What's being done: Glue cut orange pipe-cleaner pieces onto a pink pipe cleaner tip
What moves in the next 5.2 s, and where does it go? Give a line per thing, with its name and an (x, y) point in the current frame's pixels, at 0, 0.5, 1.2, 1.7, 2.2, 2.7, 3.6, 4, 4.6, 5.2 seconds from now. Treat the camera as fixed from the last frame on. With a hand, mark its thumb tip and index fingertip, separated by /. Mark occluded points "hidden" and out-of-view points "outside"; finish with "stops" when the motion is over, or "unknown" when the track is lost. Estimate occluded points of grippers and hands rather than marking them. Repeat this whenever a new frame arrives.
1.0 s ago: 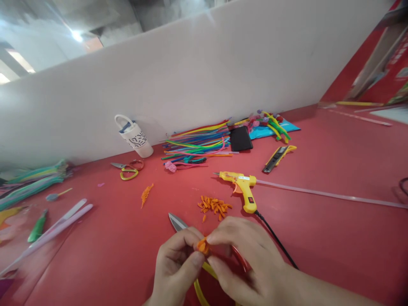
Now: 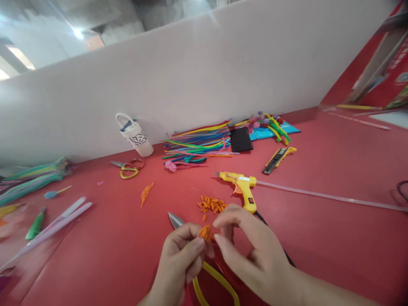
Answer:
pink pipe cleaner with orange tip: (203, 237) (187, 253) (172, 263) (175, 256) (175, 256) (174, 257) (174, 257) (171, 252) (177, 256) (180, 255)
yellow hot glue gun: (242, 184) (242, 184) (227, 172) (236, 183) (232, 198) (228, 215) (228, 217) (228, 216) (238, 180) (235, 184)
left hand: (204, 236)/(205, 246) (196, 219)/(199, 233) (187, 210)/(192, 220) (186, 209)/(189, 219) (183, 208)/(188, 216) (184, 207)/(188, 216) (183, 208)/(189, 215) (179, 206)/(183, 214) (186, 209)/(191, 216) (190, 210)/(195, 216)
right hand: (223, 233)/(217, 233) (228, 199)/(227, 201) (232, 187)/(233, 189) (227, 199)/(226, 200) unknown

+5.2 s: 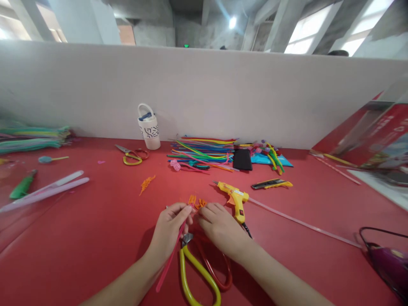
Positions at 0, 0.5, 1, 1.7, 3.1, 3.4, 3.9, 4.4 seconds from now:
pink pipe cleaner with orange tip: (176, 245) (179, 253) (185, 260) (185, 259) stops
cut orange pipe-cleaner piece: hidden (214, 211) (210, 215) stops
left hand: (192, 206)/(194, 214) (198, 213)/(198, 222) (206, 220)/(203, 234) (206, 223)/(204, 235) stops
right hand: (200, 225)/(198, 226) (218, 210)/(217, 213) (213, 214)/(213, 218) (216, 214)/(214, 217) (214, 225)/(210, 218) stops

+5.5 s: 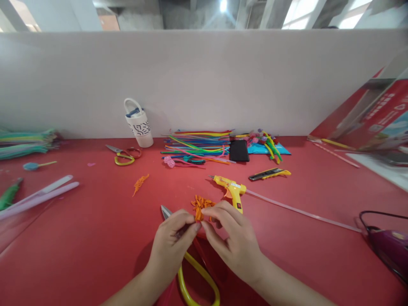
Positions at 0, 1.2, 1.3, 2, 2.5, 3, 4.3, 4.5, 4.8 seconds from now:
pink pipe cleaner with orange tip: (180, 258) (173, 248) (173, 248) (171, 241) (171, 242) (171, 243) (171, 242) (170, 242) (167, 239)
yellow hot glue gun: (233, 188) (228, 182) (226, 194) (225, 204) (228, 207) (226, 207) (226, 207) (225, 208) (229, 202)
left hand: (198, 224)/(196, 235) (187, 206)/(191, 212) (186, 206)/(190, 212) (183, 203)/(185, 210) (183, 203)/(184, 210) (183, 203)/(184, 210) (183, 204)/(184, 210) (183, 203)/(184, 210) (179, 200)/(181, 205)
right hand: (207, 222)/(201, 216) (230, 191)/(228, 195) (228, 200)/(224, 203) (216, 209)/(214, 218) (215, 211)/(217, 225) (214, 213)/(223, 231) (214, 213)/(226, 230) (212, 214)/(226, 231) (216, 208)/(220, 220)

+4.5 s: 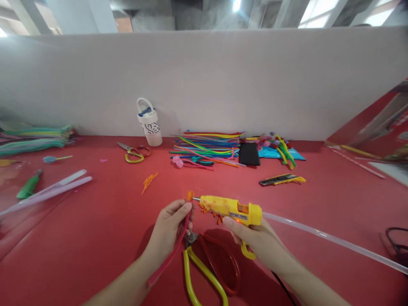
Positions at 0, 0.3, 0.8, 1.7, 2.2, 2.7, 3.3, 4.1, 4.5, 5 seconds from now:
pink pipe cleaner with orange tip: (178, 242) (175, 239) (180, 239) (193, 231) (199, 235) stops
yellow hot glue gun: (236, 212) (240, 206) (240, 190) stops
left hand: (192, 204)/(192, 211) (188, 200)/(189, 206) (194, 206)/(195, 209) (200, 213)/(199, 221) (207, 220)/(205, 228) (206, 219)/(207, 230) (207, 220)/(207, 227) stops
right hand: (222, 218)/(236, 236) (226, 211)/(230, 224) (237, 195)/(247, 207) (216, 207)/(218, 214) (217, 213)/(217, 219) (218, 219)/(215, 217) stops

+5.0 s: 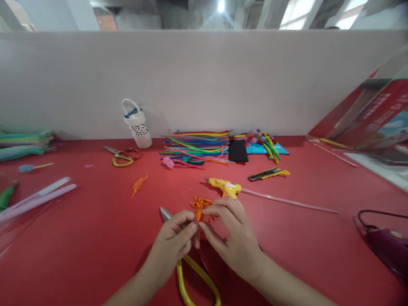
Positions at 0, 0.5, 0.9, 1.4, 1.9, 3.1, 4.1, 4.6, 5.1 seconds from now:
pink pipe cleaner with orange tip: (193, 236) (193, 236) (193, 236) (193, 236) (185, 238) (173, 226) stops
yellow hot glue gun: (228, 188) (228, 188) (228, 188) (228, 188) (228, 188) (225, 190) (219, 209) stops
left hand: (198, 221)/(198, 226) (200, 222)/(199, 227) (199, 222)/(199, 226) (200, 222)/(199, 226) (195, 217)/(196, 225) (180, 206)/(183, 210) (179, 205)/(179, 210) stops
right hand: (206, 220)/(203, 217) (207, 220)/(203, 217) (206, 220)/(203, 216) (206, 219)/(203, 216) (215, 212)/(215, 209) (221, 209)/(215, 206) (208, 215)/(198, 203) (208, 215)/(199, 203) (207, 217)/(198, 210)

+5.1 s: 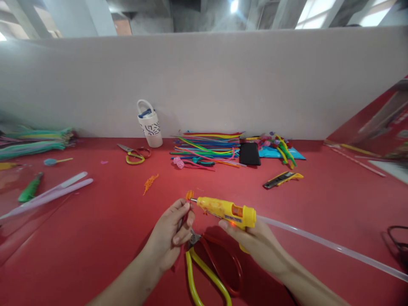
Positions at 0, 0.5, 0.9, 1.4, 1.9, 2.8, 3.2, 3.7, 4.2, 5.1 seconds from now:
pink pipe cleaner with orange tip: (182, 224) (186, 232) (193, 224) (187, 238) (200, 240) (200, 241) (201, 241) (199, 243) (202, 244) (203, 245)
yellow hot glue gun: (232, 214) (245, 192) (245, 191) (241, 192) stops
left hand: (190, 204)/(190, 210) (193, 207)/(196, 213) (200, 213)/(200, 213) (199, 213)/(201, 218) (211, 225)/(215, 229) (210, 224)/(212, 227) (210, 224)/(213, 225) (211, 227)/(212, 231) (212, 229)/(215, 237) (213, 233)/(217, 239)
right hand: (220, 219)/(209, 212) (237, 201)/(241, 209) (242, 195)/(253, 208) (219, 218)/(221, 224) (212, 228)/(217, 228) (214, 221)/(220, 219) (215, 220)/(218, 218) (221, 216)/(222, 221) (220, 216)/(220, 222) (219, 224)/(216, 220)

